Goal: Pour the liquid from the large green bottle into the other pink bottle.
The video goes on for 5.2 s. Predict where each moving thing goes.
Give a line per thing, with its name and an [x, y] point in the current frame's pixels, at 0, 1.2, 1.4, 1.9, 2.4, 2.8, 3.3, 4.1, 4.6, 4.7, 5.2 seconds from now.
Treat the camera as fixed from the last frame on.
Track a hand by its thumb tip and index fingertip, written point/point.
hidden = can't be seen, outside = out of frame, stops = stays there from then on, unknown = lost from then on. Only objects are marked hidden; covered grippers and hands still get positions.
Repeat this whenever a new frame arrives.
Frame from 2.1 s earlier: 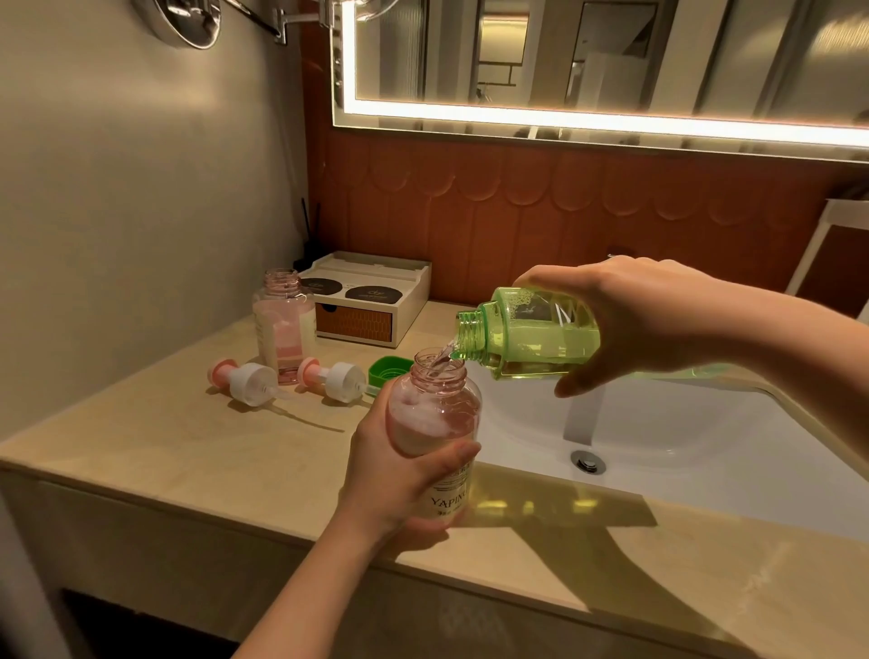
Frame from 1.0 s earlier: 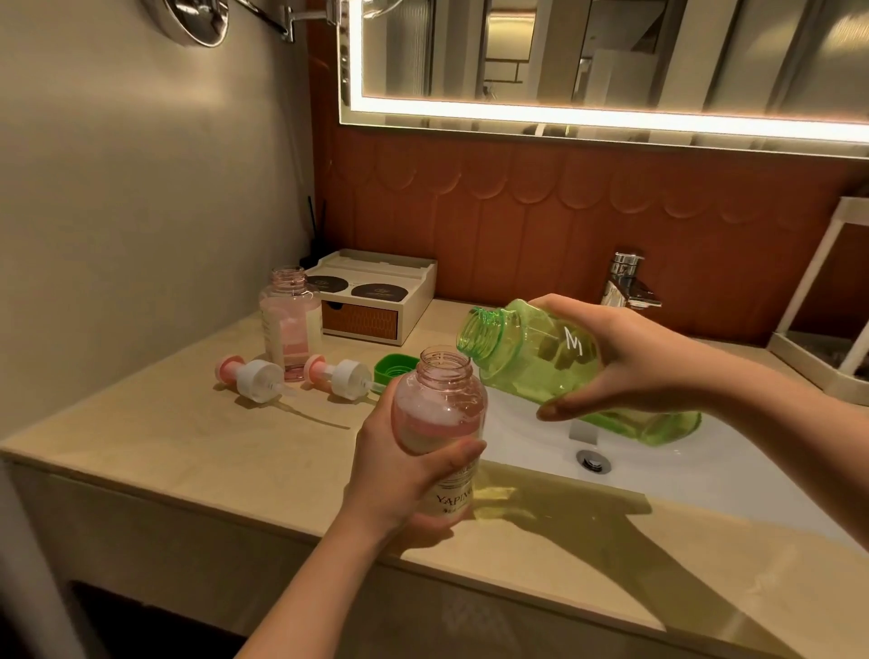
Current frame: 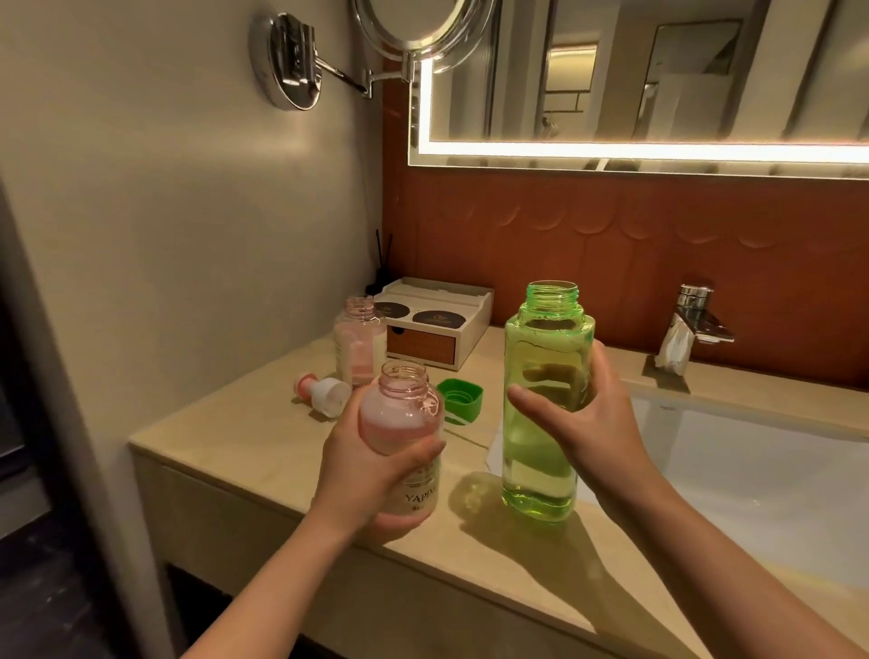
large lime green bottle: [546, 404] [489, 376] [504, 375] [543, 374] [574, 372] [608, 377] [702, 451] [676, 446] [648, 407] [652, 399] [666, 390]
pink bottle with cream label: [402, 447] [273, 359] stops
pink bottle with cream label: [360, 344] [360, 344] [360, 344] [363, 343] [364, 338] [417, 325] [510, 464] [522, 475] stops
left hand: [451, 447]/[402, 386] [307, 332]/[237, 314] [316, 331]/[243, 297] [395, 328]/[323, 302] [392, 317]/[347, 296] [452, 311]/[430, 271] [538, 474]/[535, 395] [575, 488]/[522, 392] [570, 473]/[516, 397] stops
right hand: [511, 394]/[541, 330] [451, 362]/[488, 308] [467, 362]/[502, 307] [508, 365]/[540, 308] [542, 362]/[569, 309] [569, 374]/[599, 310] [638, 460]/[670, 362] [614, 480]/[629, 363] [605, 457]/[609, 336] [608, 454]/[610, 334] [622, 459]/[615, 334]

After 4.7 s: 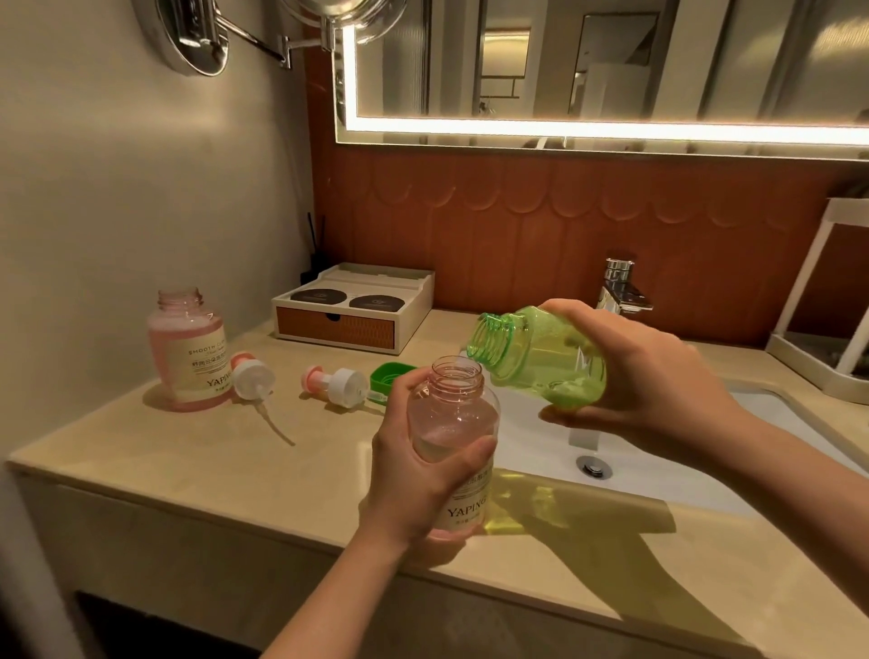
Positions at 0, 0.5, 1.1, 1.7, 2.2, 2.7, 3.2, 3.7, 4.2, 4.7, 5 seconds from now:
large lime green bottle: [573, 364] [586, 354] [593, 347] [595, 341] [593, 340] stops
right hand: [534, 422]/[533, 303] [549, 426]/[538, 303] [560, 419]/[541, 297] [560, 407]/[538, 289] [562, 408]/[539, 291] [561, 405]/[537, 288] [561, 406]/[536, 287] [560, 404]/[533, 288] stops

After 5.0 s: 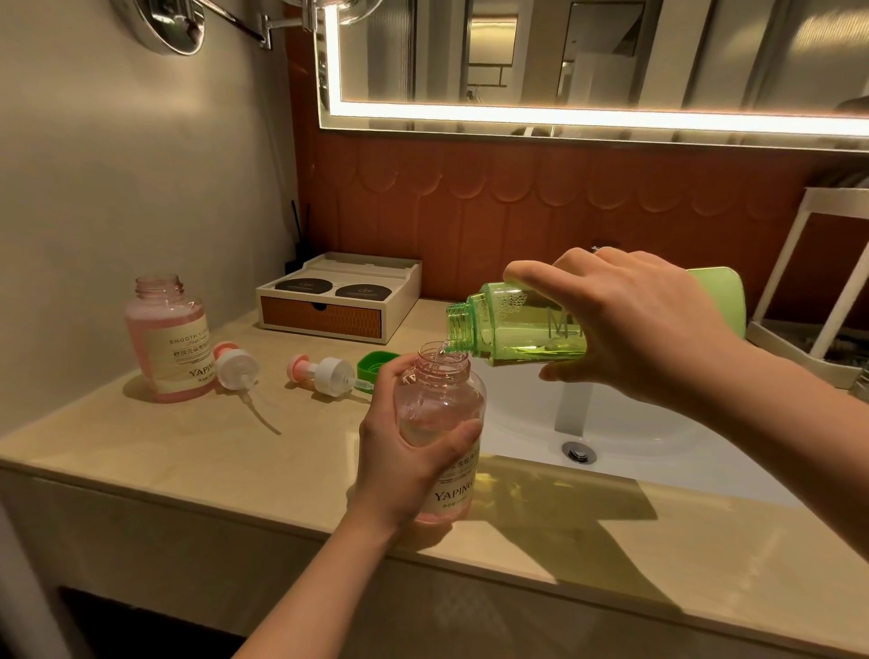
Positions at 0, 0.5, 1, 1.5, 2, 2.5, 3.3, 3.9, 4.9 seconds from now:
large lime green bottle: [580, 318] [580, 317] [580, 315] [580, 312] [580, 308] [581, 304] [582, 301] [581, 295] [571, 244]
right hand: [546, 385]/[515, 267] [547, 382]/[513, 266] [547, 379]/[511, 265] [547, 379]/[510, 265] [544, 378]/[504, 260] [546, 375]/[502, 260] [549, 375]/[503, 262] [541, 372]/[488, 254] [507, 304]/[424, 245]

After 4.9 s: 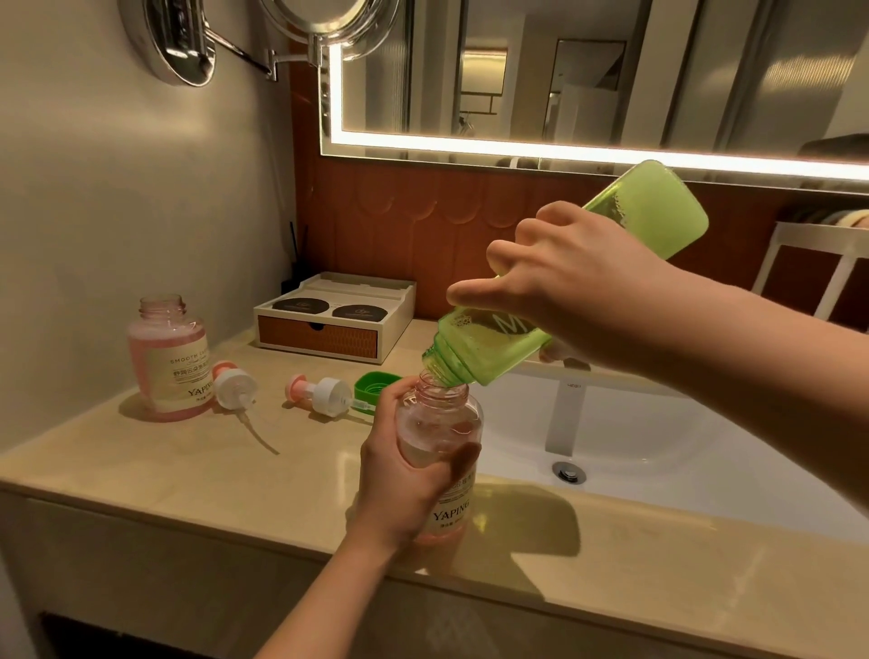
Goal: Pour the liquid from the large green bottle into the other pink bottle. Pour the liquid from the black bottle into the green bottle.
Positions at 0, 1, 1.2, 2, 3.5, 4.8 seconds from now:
large lime green bottle: [563, 279] [559, 294] [541, 321] [442, 328] [368, 314] [380, 326]
pink bottle with cream label: [439, 461] [435, 465] [415, 468] [299, 398] [284, 333] [348, 347]
left hand: [479, 452]/[431, 383] [480, 465]/[436, 384] [458, 470]/[421, 388] [338, 388]/[299, 336] [313, 322]/[250, 285] [722, 444]/[715, 440]
right hand: [505, 332]/[428, 276] [513, 360]/[435, 274] [501, 387]/[439, 277] [395, 320]/[431, 281] [346, 305]/[383, 279] [817, 461]/[797, 462]

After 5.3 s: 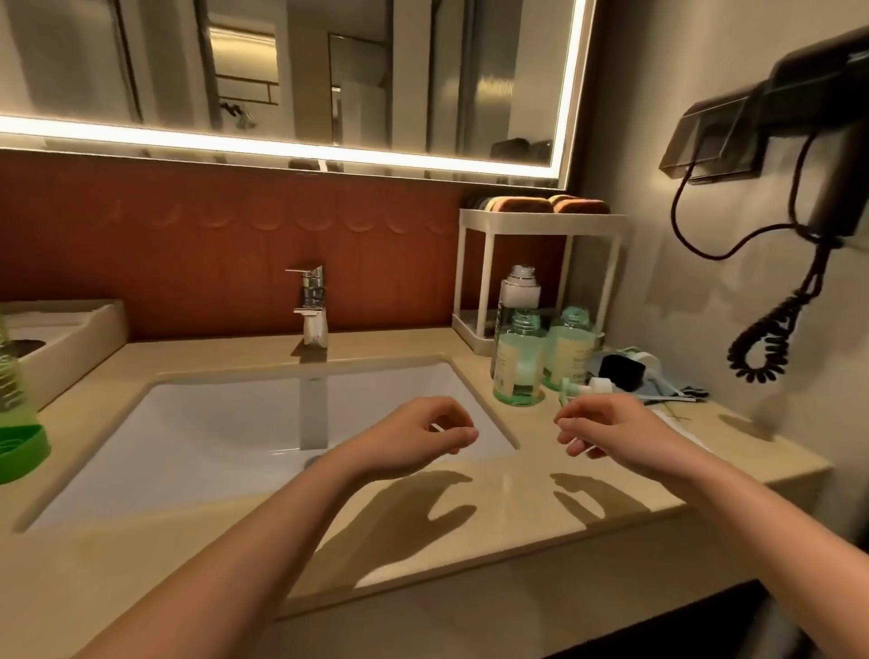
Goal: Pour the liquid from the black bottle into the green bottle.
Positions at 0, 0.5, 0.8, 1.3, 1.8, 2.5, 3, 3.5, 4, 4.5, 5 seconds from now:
small mint green bottle with cream label: [519, 360] [519, 360] [523, 356] [520, 367] [503, 404] [456, 432] [452, 427] [452, 427] [451, 429] [416, 451] [414, 456]
translucent black bottle: [515, 312] [515, 312] [515, 312] [515, 312] [515, 312] [515, 312] [516, 323] [515, 327] [524, 317] [556, 382] [537, 416]
left hand: [476, 426]/[479, 423] [510, 374]/[492, 361] [530, 354]/[501, 327] [548, 369]/[507, 331] [541, 398]/[498, 354] [486, 441]/[459, 379] [479, 438]/[455, 380] [476, 438]/[456, 379] [479, 439]/[455, 380] [443, 464]/[418, 385] [450, 442]/[417, 384]
right hand: [560, 422]/[551, 426] [557, 368]/[558, 361] [544, 338]/[548, 322] [529, 334]/[534, 325] [530, 361]/[522, 365] [503, 323]/[542, 297] [492, 312]/[537, 290] [494, 313]/[537, 295] [501, 292]/[526, 273] [513, 371]/[535, 327] [484, 430]/[496, 349]

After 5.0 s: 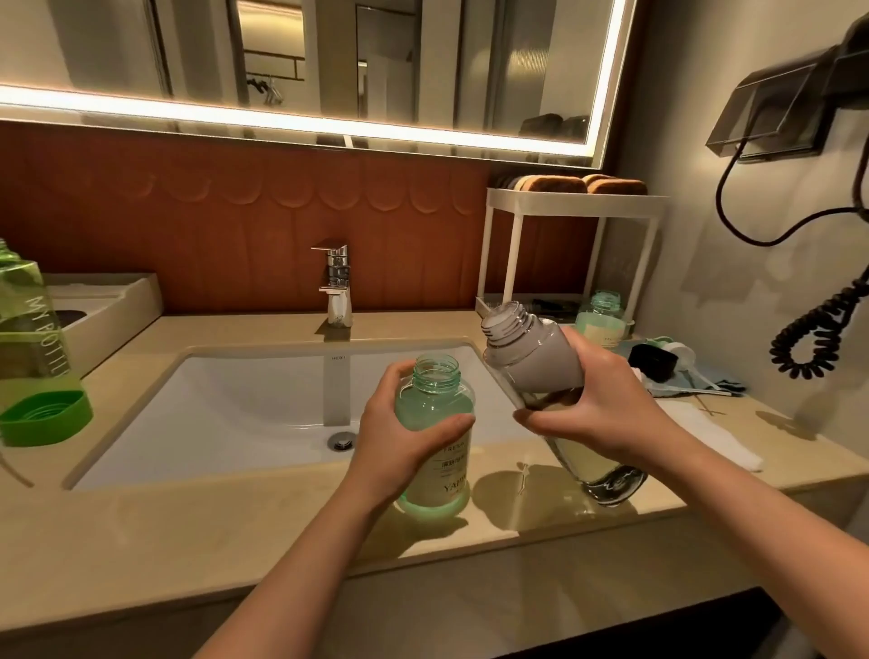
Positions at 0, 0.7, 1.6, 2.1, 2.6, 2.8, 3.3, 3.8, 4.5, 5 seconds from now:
translucent black bottle: [563, 404] [555, 388] [557, 372] [555, 369] [556, 366] [556, 365] [556, 362] [558, 360] [563, 357] [563, 354]
right hand: [508, 415]/[523, 333] [504, 415]/[497, 322] [512, 404]/[489, 312] [509, 403]/[486, 310] [509, 403]/[487, 308] [509, 404]/[487, 307] [510, 403]/[486, 302] [507, 403]/[487, 299] [512, 399]/[488, 295] [511, 396]/[488, 290]

